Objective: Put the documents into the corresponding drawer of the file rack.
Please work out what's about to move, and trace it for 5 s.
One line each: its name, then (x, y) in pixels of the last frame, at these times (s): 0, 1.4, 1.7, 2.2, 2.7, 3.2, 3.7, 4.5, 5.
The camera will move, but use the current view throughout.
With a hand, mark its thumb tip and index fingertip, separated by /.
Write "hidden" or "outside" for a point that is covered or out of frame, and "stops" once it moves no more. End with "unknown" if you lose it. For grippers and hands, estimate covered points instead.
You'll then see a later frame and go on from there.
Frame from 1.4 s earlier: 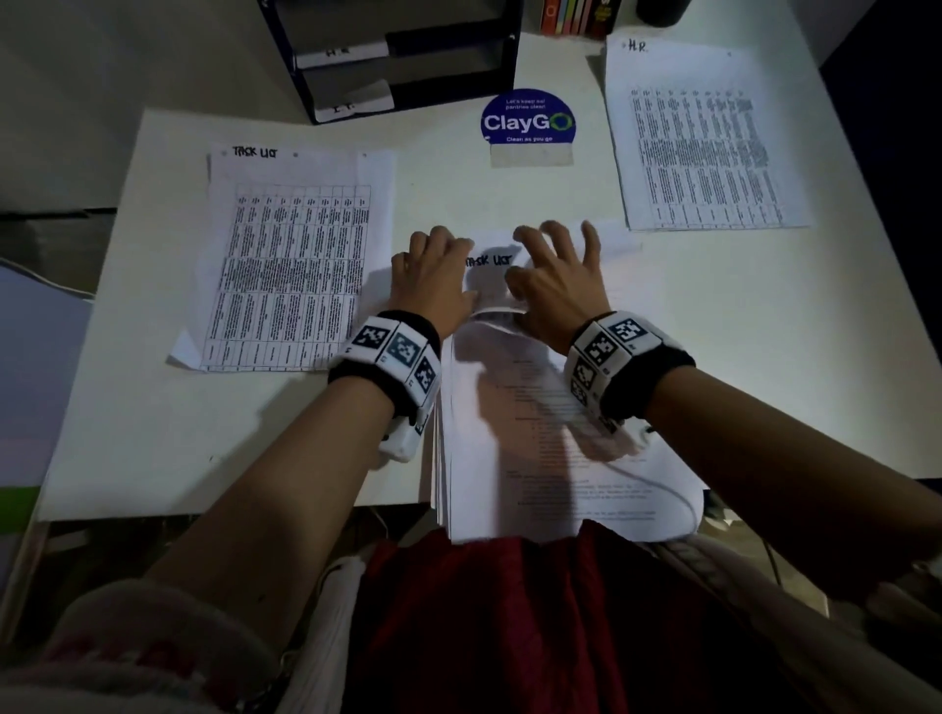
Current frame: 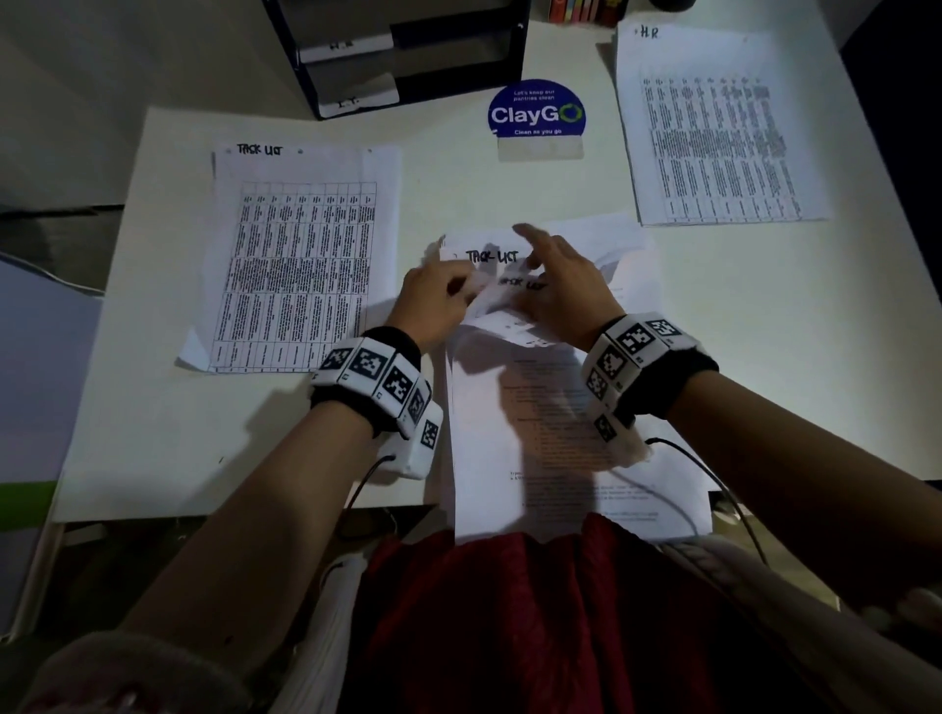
left hand: (472, 284)/(478, 293) (459, 241)/(457, 240) (461, 251)/(462, 257) (440, 247)/(455, 229) (451, 267)/(462, 231) (448, 258)/(465, 243) (481, 273)/(469, 266) (472, 239)/(468, 273) (458, 280)/(455, 280)
right hand: (506, 300)/(514, 238) (524, 308)/(502, 301) (520, 311)/(507, 307) (530, 325)/(514, 321) (526, 304)/(500, 294) (529, 304)/(509, 294) (532, 325)/(509, 312) (542, 326)/(514, 307) (523, 333)/(511, 308)

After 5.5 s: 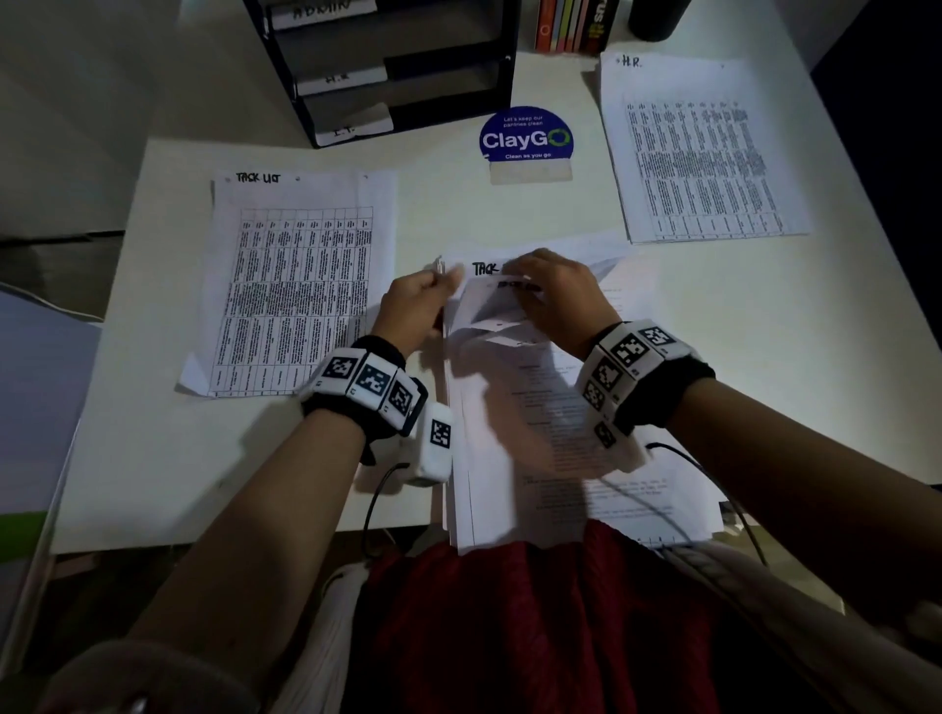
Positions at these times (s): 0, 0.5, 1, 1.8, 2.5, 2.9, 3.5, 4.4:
sheets headed Task List: hidden hidden (514, 163) (513, 171) (314, 26) (291, 262) (285, 270) (290, 275)
left hand: (460, 269)/(468, 290) (463, 304)/(478, 303) (423, 114)/(436, 7) (468, 145)/(464, 160) (224, 116)/(230, 110) (193, 289)/(182, 280) (287, 260)/(281, 236) (452, 245)/(470, 259)
right hand: (519, 288)/(503, 268) (504, 310)/(495, 299) (512, 290)/(501, 269) (509, 77)/(536, 10) (458, 96)/(465, 108) (387, 300)/(387, 295) (459, 168)/(463, 136) (539, 317)/(530, 298)

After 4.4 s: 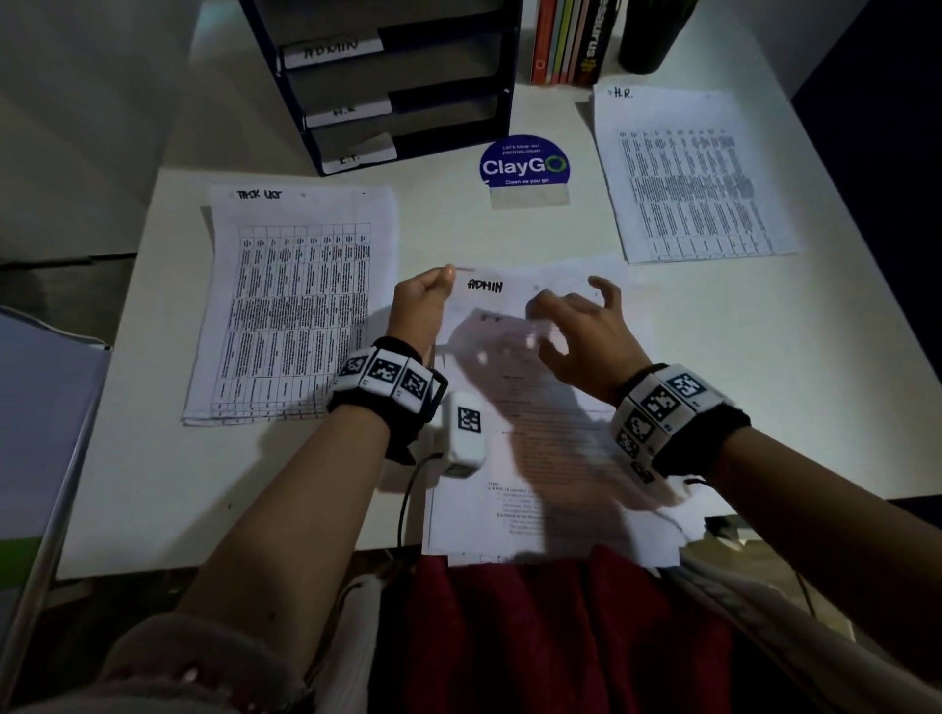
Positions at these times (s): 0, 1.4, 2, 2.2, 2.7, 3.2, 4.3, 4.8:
stack of mixed printed documents: (552, 412) (546, 409) (551, 406) (551, 408) (553, 409) (561, 407) (576, 426) (576, 426)
sheet headed Admin: (515, 286) (504, 305) (506, 312) (507, 314) (515, 296) (524, 274) (644, 64) (799, 293)
left hand: (456, 270)/(473, 283) (455, 255)/(480, 286) (472, 297)/(485, 276) (462, 284)/(462, 297) (456, 291)/(448, 319) (495, 269)/(486, 284) (562, 7)/outside (723, 298)/(694, 286)
right hand: (542, 339)/(533, 320) (521, 309)/(512, 313) (540, 318)/(525, 283) (536, 321)/(505, 271) (538, 341)/(514, 314) (533, 233)/(534, 239) (853, 60)/outside (903, 286)/(938, 292)

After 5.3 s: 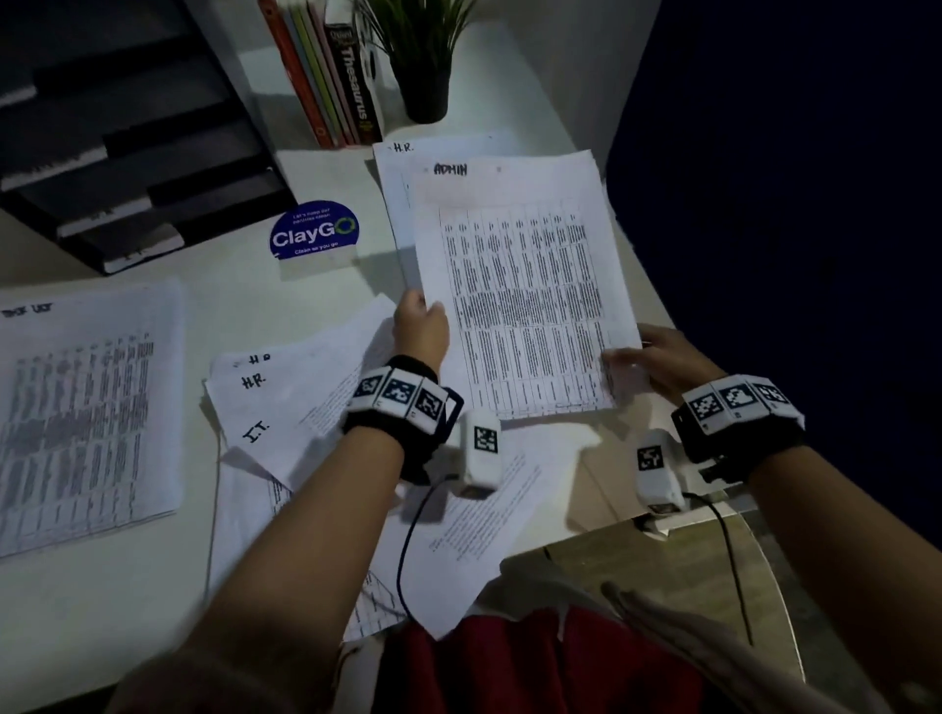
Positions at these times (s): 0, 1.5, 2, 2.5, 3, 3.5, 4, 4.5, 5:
stack of mixed printed documents: (375, 471) (379, 473) (367, 467) (356, 485) (339, 489) (351, 489) (348, 490) (353, 485) (355, 479)
sheet headed Admin: (523, 287) (569, 362) stops
left hand: (434, 302)/(438, 300) (319, 389)/(280, 347) (229, 427)/(227, 425) (197, 417)/(229, 385) (223, 393)/(228, 388) (241, 396)/(237, 366) (241, 408)/(244, 432) (247, 409)/(259, 404) (217, 385)/(236, 348)
right hand: (607, 358)/(601, 340) (416, 401)/(421, 347) (412, 429)/(441, 376) (296, 421)/(297, 416) (285, 416)/(289, 395) (283, 431)/(296, 412) (290, 420)/(297, 376) (284, 425)/(297, 414) (275, 435)/(293, 424)

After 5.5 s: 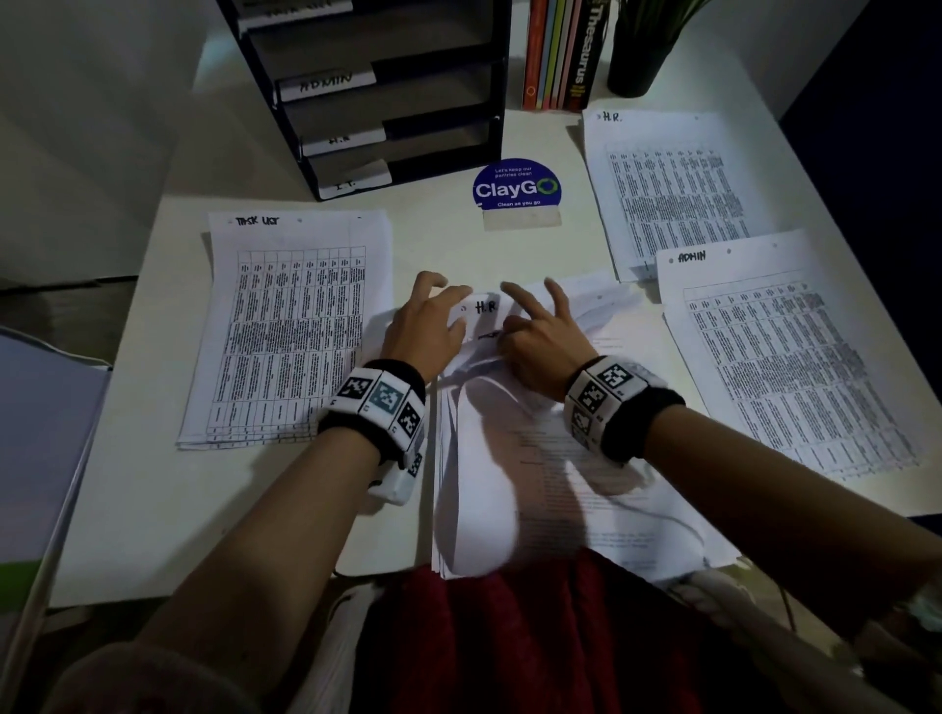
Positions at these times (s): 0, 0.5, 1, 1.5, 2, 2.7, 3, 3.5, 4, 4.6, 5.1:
sheets headed H.R.: hidden hidden hidden hidden hidden hidden hidden hidden hidden (499, 206) (535, 232)
left hand: (459, 316)/(466, 285) (454, 297)/(464, 291) (448, 347)/(456, 345) (468, 346)/(457, 287) (464, 327)/(467, 292) (477, 325)/(455, 284) (457, 334)/(472, 284) (458, 337)/(467, 332) (472, 350)/(479, 315) (409, 152)/(425, 177) (445, 184)/(448, 215)
right hand: (506, 356)/(501, 347) (511, 355)/(506, 342) (524, 387)/(519, 372) (506, 367)/(507, 376) (504, 360)/(497, 363) (511, 361)/(506, 366) (514, 366)/(510, 368) (522, 366)/(512, 362) (521, 293)/(517, 288) (519, 332)/(500, 312) (525, 186)/(526, 173)

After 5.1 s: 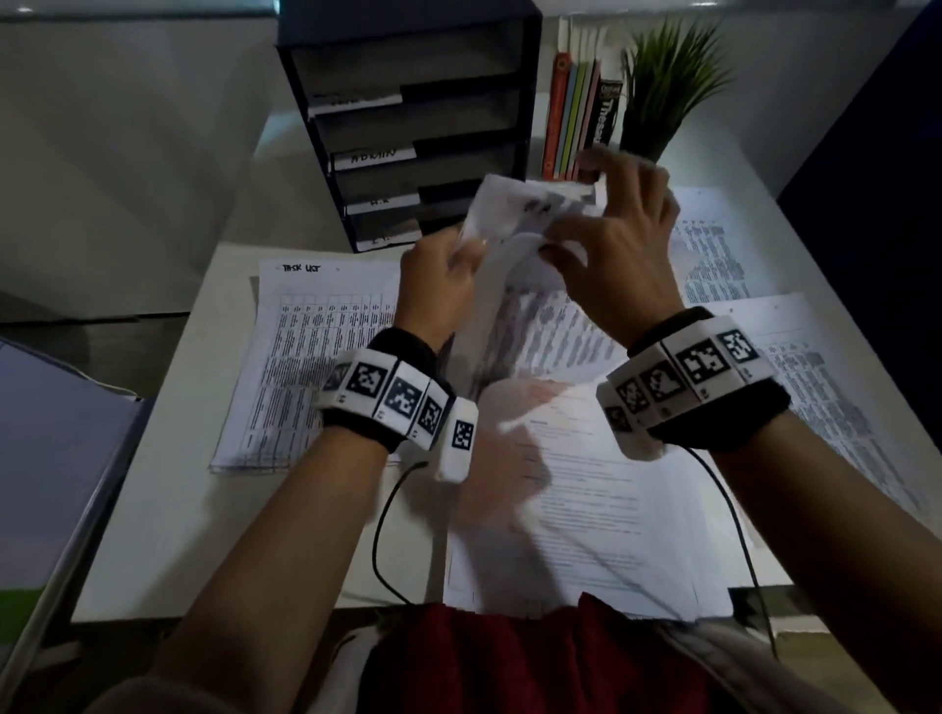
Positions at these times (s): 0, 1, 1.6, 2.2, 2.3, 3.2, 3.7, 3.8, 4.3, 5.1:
stack of mixed printed documents: (574, 486) (574, 486) (574, 486) (574, 486) (574, 486) (590, 475) (573, 476) (566, 472) (568, 470) (576, 478)
sheet headed Admin: (802, 397) (802, 397) (802, 397) (825, 416) (814, 421) (789, 415) stops
sheets headed H.R.: (552, 287) (557, 213) (639, 132) (688, 176) (688, 213) (682, 255) stops
left hand: (474, 244)/(476, 270) (486, 183)/(483, 168) (550, 178)/(529, 160) (615, 222)/(611, 210) (618, 249)/(613, 237) (573, 268)/(581, 264) (461, 336)/(474, 324) (471, 342)/(481, 339) (507, 375)/(500, 365) (490, 358)/(486, 370)
right hand: (545, 249)/(545, 238) (635, 195)/(662, 180) (729, 151)/(740, 122) (723, 340)/(709, 324) (733, 367)/(722, 344) (666, 317)/(653, 292) (578, 377)/(571, 327) (580, 378)/(576, 324) (581, 396)/(556, 366) (546, 348)/(546, 355)

